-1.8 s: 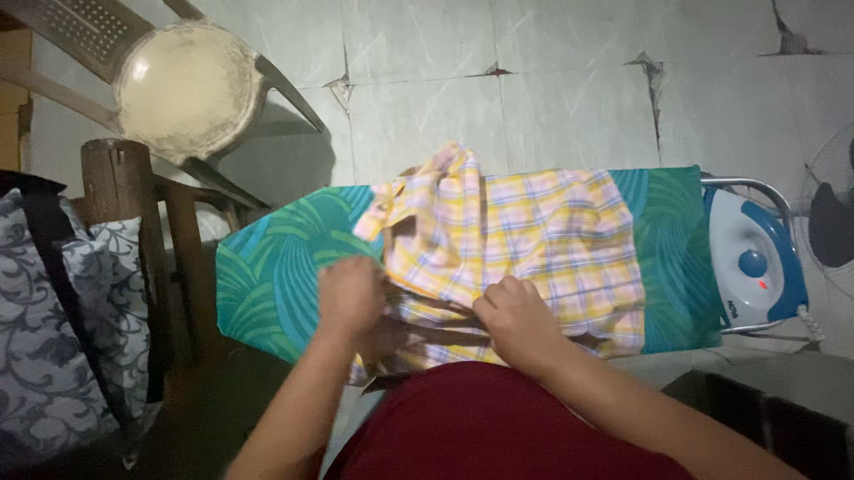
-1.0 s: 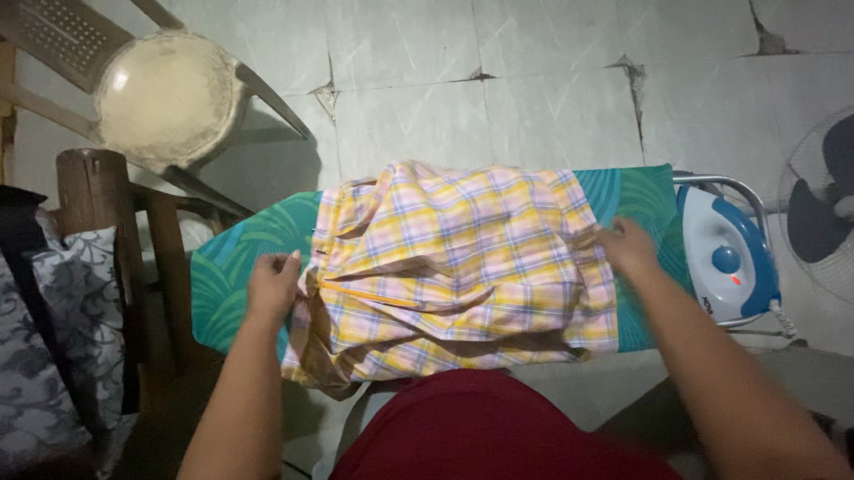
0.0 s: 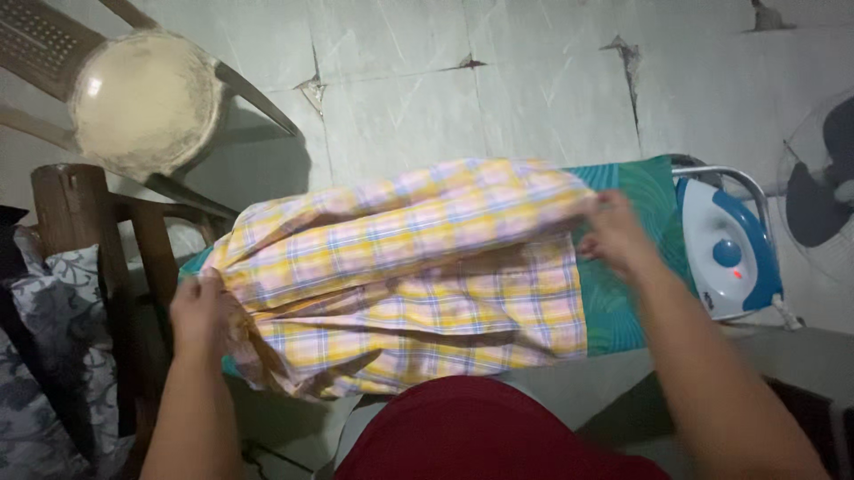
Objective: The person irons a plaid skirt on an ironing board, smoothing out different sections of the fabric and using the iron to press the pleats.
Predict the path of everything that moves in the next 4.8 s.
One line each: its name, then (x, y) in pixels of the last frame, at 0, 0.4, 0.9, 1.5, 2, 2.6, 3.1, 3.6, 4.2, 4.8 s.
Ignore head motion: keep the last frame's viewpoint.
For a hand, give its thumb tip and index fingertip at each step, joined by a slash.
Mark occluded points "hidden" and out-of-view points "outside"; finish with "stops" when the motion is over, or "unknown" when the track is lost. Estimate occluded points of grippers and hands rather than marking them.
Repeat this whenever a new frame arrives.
yellow and pink plaid skirt: (407, 273) (398, 285) (388, 286) (388, 288) (381, 288) (397, 281) (380, 280) stops
left hand: (211, 272)/(220, 281) (219, 287)/(223, 293) (213, 296)/(220, 305) (212, 299)/(220, 303) (204, 312)/(212, 318) (236, 305)/(235, 312) (213, 305)/(199, 311) (434, 335)/(428, 288) (439, 339)/(431, 289) (319, 310)/(320, 301)
right hand: (588, 206)/(596, 200) (567, 222)/(564, 225) (558, 253)/(558, 255) (545, 208)/(551, 221) (568, 273)/(569, 275) (575, 265)/(569, 266) (555, 277)/(558, 284) (553, 274)/(565, 260) (532, 198)/(535, 202) (544, 263)/(561, 246)

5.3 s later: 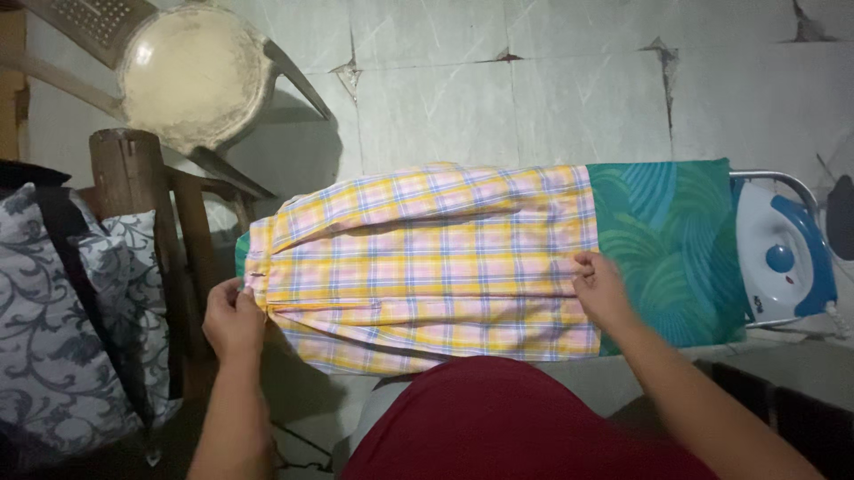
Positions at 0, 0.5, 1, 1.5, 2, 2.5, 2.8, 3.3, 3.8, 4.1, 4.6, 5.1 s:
blue and white iron: (781, 256) (781, 256) (781, 256) (772, 255) (626, 246) (550, 281) (511, 287) (432, 291) (388, 291) (432, 280) (580, 283) (680, 385)
left hand: (255, 290)/(245, 282) (434, 290)/(428, 276) (478, 308)/(477, 269) (479, 307)/(478, 269) (481, 309)/(475, 267) (398, 286)/(386, 265) (258, 294)/(238, 287) (260, 292)/(255, 295) stops
right hand: (576, 276)/(579, 256) (577, 274)/(580, 255) (619, 249)/(626, 233) (774, 257)/(802, 258) (648, 264)/(649, 237) (571, 294)/(569, 273) (536, 301)/(538, 279) (468, 302)/(470, 279) (432, 299)/(434, 276) (469, 286)/(472, 259) (592, 284)/(611, 261) (676, 351)/(713, 352)

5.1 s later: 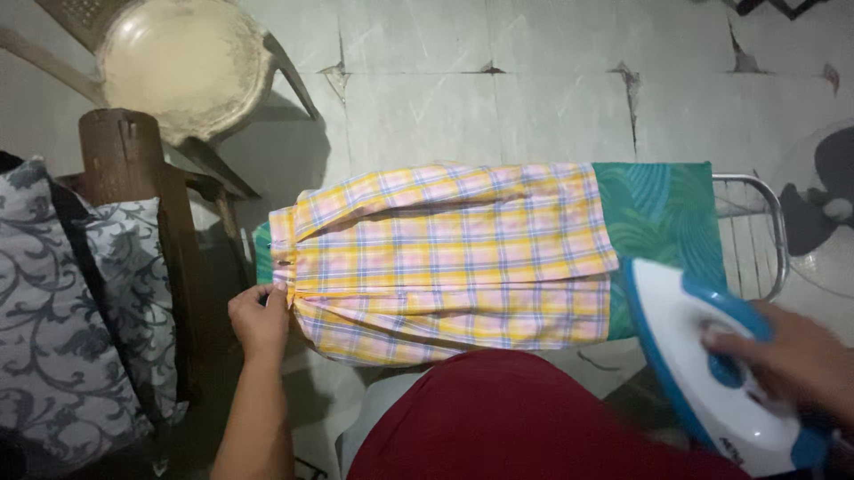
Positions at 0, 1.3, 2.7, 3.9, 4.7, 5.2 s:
blue and white iron: (718, 367) (387, 264) (490, 237) (467, 229) (574, 227) (563, 229)
right hand: (703, 338)/(730, 338) (396, 272)/(391, 253) (502, 247)/(501, 220) (479, 237)/(477, 216) (593, 236)/(589, 214) (581, 239)/(578, 213)

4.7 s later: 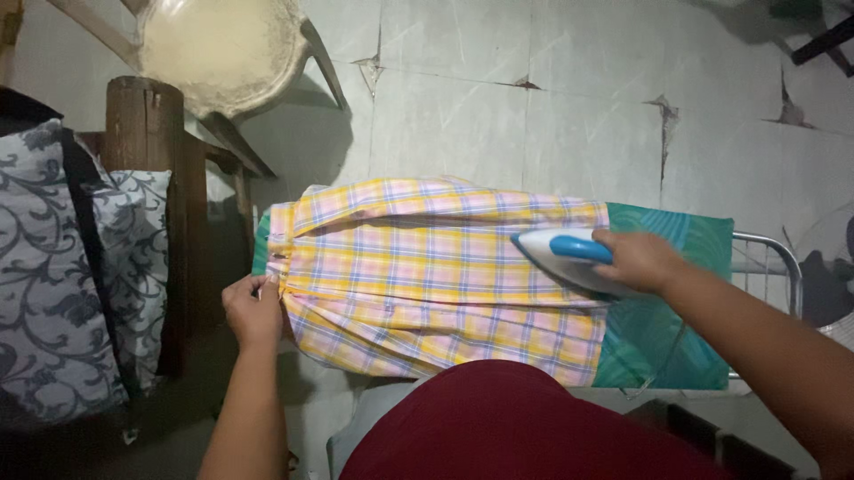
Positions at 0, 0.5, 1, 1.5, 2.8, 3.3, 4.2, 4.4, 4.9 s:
yellow and pink plaid skirt: (440, 277) (438, 279) (435, 275) (443, 275) (402, 275) (443, 282) (471, 280) stops
blue and white iron: (580, 260) (569, 261) (457, 251) (583, 270) (778, 319) stops
left hand: (272, 283)/(266, 283) (272, 281)/(265, 283) (279, 281)/(273, 281) (276, 280)/(271, 279) (295, 302)/(277, 304) (290, 301)/(278, 304) (297, 311)/(302, 319) (298, 315)/(303, 320) (316, 326)/(317, 332)
right hand: (598, 272)/(598, 249) (585, 273)/(586, 246) (468, 260)/(471, 242) (599, 279)/(601, 247) (645, 269)/(652, 264) (612, 268)/(618, 269) (653, 326)/(640, 328) (628, 358)/(618, 364) (641, 309)/(635, 310)

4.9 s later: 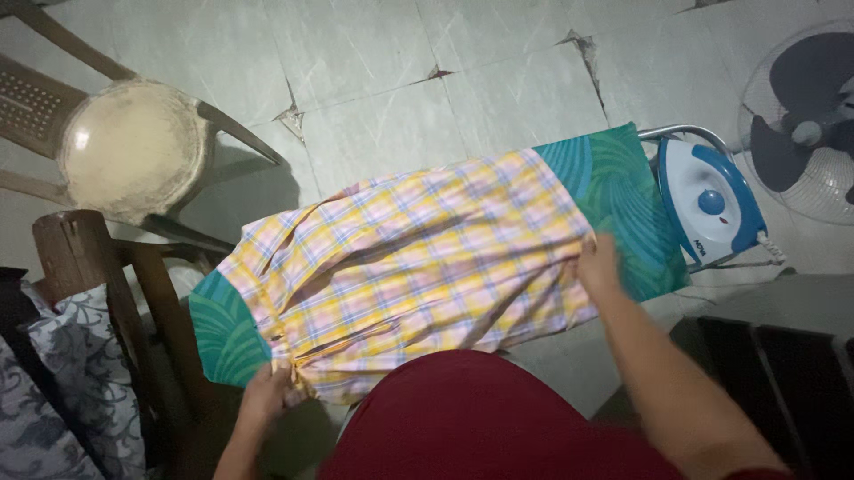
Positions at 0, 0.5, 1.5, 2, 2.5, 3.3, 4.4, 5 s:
yellow and pink plaid skirt: (416, 267) (413, 269) (406, 273) (397, 277) (391, 276) (388, 271) (388, 279) (388, 278)
blue and white iron: (710, 200) (710, 200) (710, 200) (710, 200) (710, 200) (710, 214) (439, 279) (459, 242)
left hand: (281, 367)/(287, 371) (267, 353)/(277, 359) (263, 332)/(260, 326) (244, 330)/(239, 328) (364, 296)/(359, 281) (441, 311)/(419, 268) (238, 350)/(228, 345) (233, 350)/(232, 354)
right hand: (585, 241)/(584, 244) (577, 246)/(582, 239) (554, 232)/(562, 229) (558, 228)/(564, 217) (554, 241)/(552, 221) (717, 207)/(739, 196) (449, 297)/(446, 275) (473, 249)/(470, 229)

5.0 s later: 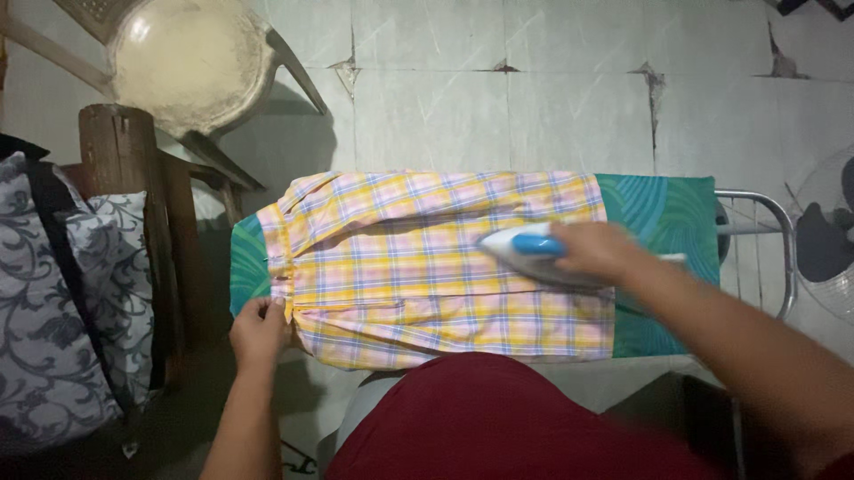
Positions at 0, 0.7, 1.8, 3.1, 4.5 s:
yellow and pink plaid skirt: (440, 267) (443, 266) (433, 265) (451, 262) (420, 269)
blue and white iron: (550, 253) (573, 229) (569, 291) (452, 294) (790, 296)
left hand: (277, 300)/(272, 304) (288, 295)/(285, 295) (431, 268)/(428, 266) (283, 295)/(283, 301) (277, 314)/(260, 310)
right hand: (557, 264)/(556, 243) (587, 240)/(589, 218) (586, 302)/(588, 278) (460, 301)/(464, 277) (771, 283)/(803, 287)

